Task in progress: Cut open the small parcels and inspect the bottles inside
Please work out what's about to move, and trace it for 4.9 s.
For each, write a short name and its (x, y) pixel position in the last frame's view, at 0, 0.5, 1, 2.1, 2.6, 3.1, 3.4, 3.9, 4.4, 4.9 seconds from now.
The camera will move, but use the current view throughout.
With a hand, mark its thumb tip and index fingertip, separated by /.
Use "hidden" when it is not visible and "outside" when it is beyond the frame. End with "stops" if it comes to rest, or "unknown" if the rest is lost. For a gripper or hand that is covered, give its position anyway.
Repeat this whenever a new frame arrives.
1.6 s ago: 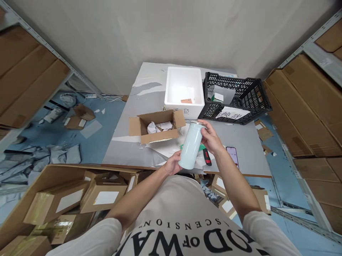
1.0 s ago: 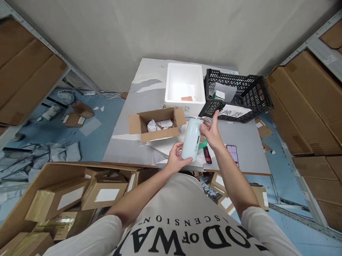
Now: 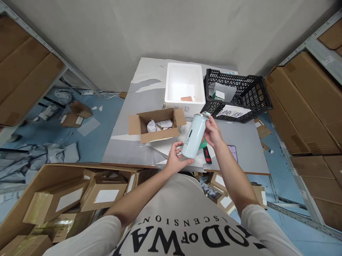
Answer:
light blue bottle: (194, 136) (193, 130) (194, 134) (221, 128) (193, 140) (187, 144) (185, 145) stops
green and white product box: (203, 144) (203, 144) (203, 144) (193, 140) (180, 144) (179, 145) (178, 146) (179, 146) (179, 145) (180, 144)
left hand: (193, 162)/(183, 144) (181, 148)/(183, 141) (182, 145)/(194, 148) (189, 152)/(187, 142) (182, 156)/(178, 146) (181, 156)/(177, 144) (181, 156)/(177, 145) (181, 154)/(178, 144) (181, 155)/(176, 143) (180, 150)/(176, 143)
right hand: (206, 121)/(203, 115) (217, 121)/(211, 107) (207, 123)/(204, 115) (229, 129)/(242, 121) (196, 146)/(206, 137) (185, 151)/(194, 142) (182, 151)/(192, 137) (179, 152)/(185, 142) (182, 150)/(184, 142) (182, 148)/(184, 140)

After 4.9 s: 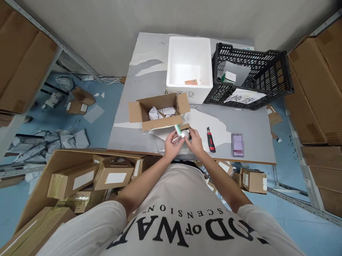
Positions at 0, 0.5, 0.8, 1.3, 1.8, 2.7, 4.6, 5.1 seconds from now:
green and white product box: (183, 133) (183, 130) (184, 132) (184, 137) (186, 134) (249, 76) (239, 79) (239, 79)
long taped cardboard box: (159, 112) (159, 112) (159, 112) (159, 112) (159, 112) (159, 113) (171, 127) (197, 152)
left hand: (183, 139)/(178, 131) (186, 145)/(188, 140) (184, 142)/(179, 131) (184, 144)/(183, 135) (183, 142)/(183, 135) (168, 128)/(162, 119) (157, 141)/(154, 137) (173, 163)/(178, 153)
right hand: (185, 137)/(187, 128) (186, 130)/(185, 120) (188, 129)/(186, 124) (185, 143)/(184, 133) (187, 143)/(184, 135) (252, 74)/(264, 71) unknown

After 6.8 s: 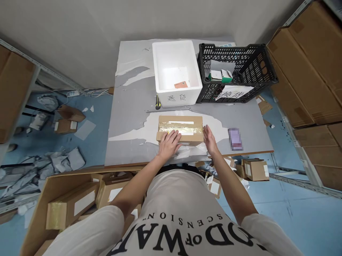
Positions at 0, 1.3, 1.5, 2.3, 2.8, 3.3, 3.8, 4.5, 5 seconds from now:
long taped cardboard box: (180, 129) (178, 132) (179, 133) (182, 137) (182, 137) (182, 137) (182, 137) (191, 137) (195, 134)
red and black utility knife: hidden (170, 126) (170, 127) (174, 133) (181, 132) (174, 134) (193, 132) (224, 140) (222, 134)
left hand: (180, 143)/(181, 135) (178, 144)/(182, 136) (178, 144)/(182, 138) (180, 149)/(183, 143) (180, 149)/(183, 143) (180, 149)/(183, 144) (180, 149)/(184, 143) (183, 149)/(190, 144) (190, 148)/(194, 141)
right hand: (205, 133)/(205, 127) (182, 127)/(171, 124) (183, 128)/(170, 126) (183, 133)/(172, 134) (189, 132)/(179, 132) (181, 134)/(170, 135) (199, 131)/(192, 134) (251, 143)/(230, 138) (223, 133)/(222, 130)

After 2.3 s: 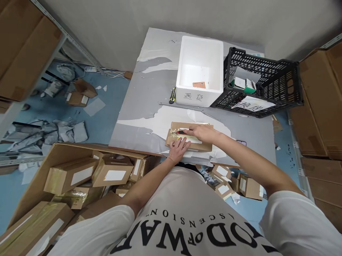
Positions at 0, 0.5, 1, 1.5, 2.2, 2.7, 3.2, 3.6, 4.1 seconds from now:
long taped cardboard box: (190, 137) (190, 137) (190, 137) (191, 137) (200, 139) (205, 137) (209, 132) (207, 132) (237, 130)
red and black utility knife: (185, 132) (192, 132) (185, 132) (205, 135) (233, 151) (230, 143) (220, 152) (220, 149) (221, 144)
left hand: (185, 148)/(190, 143) (186, 148)/(190, 143) (186, 148)/(190, 144) (186, 148)/(191, 144) (189, 149)/(197, 146) (197, 150)/(203, 144) (195, 143)/(199, 136) (190, 137)/(186, 127) (201, 144)/(200, 127)
right hand: (194, 134)/(183, 131) (201, 134)/(191, 132) (192, 134)/(181, 132) (212, 135)/(203, 137) (263, 161)/(242, 150) (233, 144)/(231, 140) (226, 143)/(226, 140) (228, 145)/(222, 140) (269, 160)/(254, 150)

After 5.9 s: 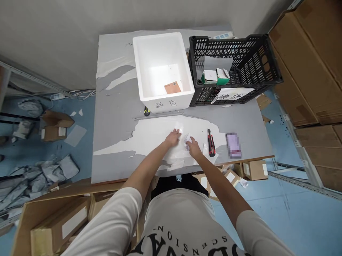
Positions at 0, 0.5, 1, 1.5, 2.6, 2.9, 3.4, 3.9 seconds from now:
clear plastic wrapping scrap: (184, 140) (216, 161) (280, 232) hidden hidden hidden hidden hidden
left hand: (178, 142)/(182, 135) (207, 164)/(212, 152) (256, 208)/(262, 200) (214, 176)/(211, 157) outside outside outside unknown
right hand: (189, 150)/(185, 144) (207, 163)/(212, 150) (254, 217)/(271, 216) (225, 177)/(235, 163) outside/(74, 249) outside outside outside

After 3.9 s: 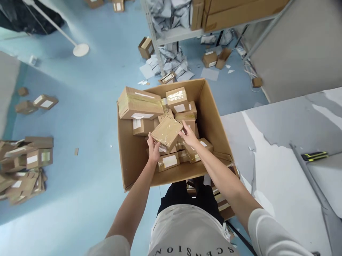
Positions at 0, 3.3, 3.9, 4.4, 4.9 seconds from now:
small sealed cardboard parcel: (167, 133) (311, 232) (307, 228) (305, 224) (327, 234)
right hand: (178, 132)/(181, 120) outside outside/(318, 253) (303, 251)/(306, 243) outside

